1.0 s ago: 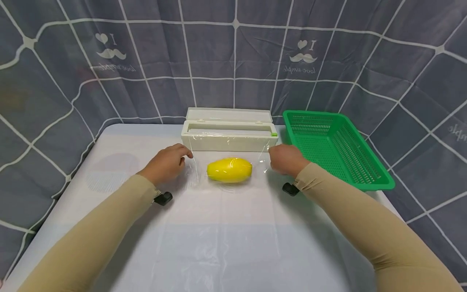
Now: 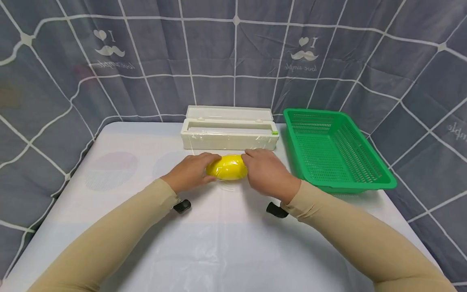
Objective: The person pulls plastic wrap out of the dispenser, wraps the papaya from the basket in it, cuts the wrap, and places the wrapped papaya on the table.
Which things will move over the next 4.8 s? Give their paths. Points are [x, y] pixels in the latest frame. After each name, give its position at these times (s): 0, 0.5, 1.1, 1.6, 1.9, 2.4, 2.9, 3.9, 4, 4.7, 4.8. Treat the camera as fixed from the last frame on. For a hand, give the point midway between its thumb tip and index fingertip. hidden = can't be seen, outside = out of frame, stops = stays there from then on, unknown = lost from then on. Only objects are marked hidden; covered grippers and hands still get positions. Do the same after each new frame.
yellow papaya: [228, 168] [231, 167] [230, 167] [231, 167] [231, 166] [229, 166] [230, 164] [230, 155] [230, 154] [229, 148] [230, 148]
clear plastic wrap sheet: [229, 156] [229, 156] [232, 157] [231, 157] [232, 157] [230, 155] [230, 153] [230, 146] stops
left hand: [216, 169] [217, 169] [215, 167] [216, 167] [217, 166] [217, 164] [218, 166] [216, 153] [216, 152] [215, 148] [218, 150]

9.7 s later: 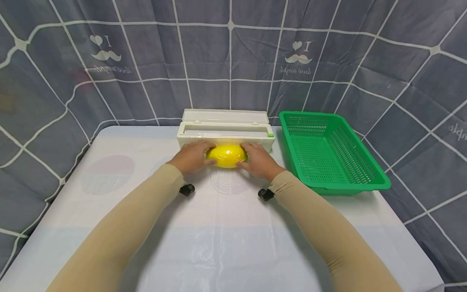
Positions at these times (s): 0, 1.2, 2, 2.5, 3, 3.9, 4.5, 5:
left hand: [214, 155] [211, 147] [210, 139] [216, 137] [250, 130] [270, 134] [267, 134] [266, 135]
right hand: [236, 154] [241, 144] [265, 133] [268, 134] [265, 134] stops

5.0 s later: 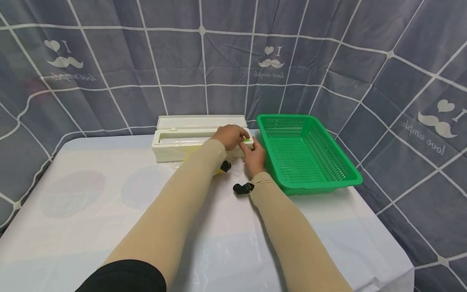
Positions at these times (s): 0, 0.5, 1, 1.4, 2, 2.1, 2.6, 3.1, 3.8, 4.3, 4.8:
clear plastic wrap sheet: [207, 161] [207, 161] [207, 161] [207, 161] [207, 161] [207, 161] [207, 161] [179, 165] [188, 162] stops
small green slide cutter: [247, 140] [243, 140] [231, 139] [209, 139] [164, 141] [158, 143] hidden hidden hidden hidden hidden
left hand: [244, 138] [241, 139] [227, 138] [207, 139] [161, 141] [154, 142] [158, 141] [165, 146] stops

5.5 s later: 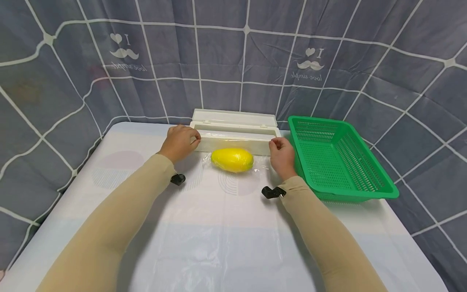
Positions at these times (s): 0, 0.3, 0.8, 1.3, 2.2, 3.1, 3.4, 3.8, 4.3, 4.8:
yellow papaya: [232, 160] [232, 160] [232, 160] [232, 160] [234, 165] [233, 167] [233, 167] [232, 168] [234, 168] [235, 170]
clear plastic wrap sheet: [233, 154] [233, 157] [234, 160] [233, 164] [237, 167] [239, 168] [237, 169] [232, 168] [234, 171] [237, 176]
left hand: [196, 141] [195, 143] [195, 149] [193, 156] [219, 153] [220, 160] [221, 160] [221, 160] [222, 156] [229, 160]
right hand: [269, 142] [269, 145] [270, 151] [265, 165] [262, 175] [268, 172] [260, 155] [234, 161] [236, 168] [238, 167]

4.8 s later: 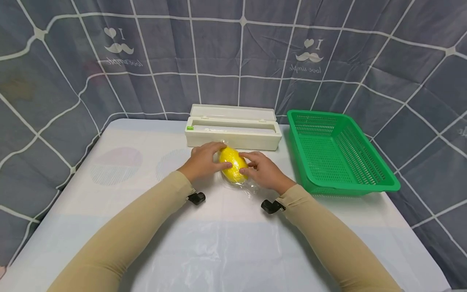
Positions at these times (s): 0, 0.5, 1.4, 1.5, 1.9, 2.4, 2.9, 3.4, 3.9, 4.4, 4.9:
yellow papaya: [232, 165] [234, 168] [236, 176] [236, 176] [237, 176] [237, 176] [238, 174] [241, 174] stops
clear plastic wrap sheet: [236, 171] [236, 175] [238, 187] [238, 187] [239, 187] [239, 187] [239, 186] [241, 185] [241, 184] [241, 184] [243, 181]
left hand: [227, 155] [227, 157] [232, 170] [232, 170] [233, 170] [233, 171] [235, 169] [238, 169] [238, 177] [240, 175] [233, 187]
right hand: [236, 162] [234, 166] [235, 172] [235, 173] [236, 173] [236, 172] [238, 170] [241, 172] [243, 169] [246, 177] [246, 173]

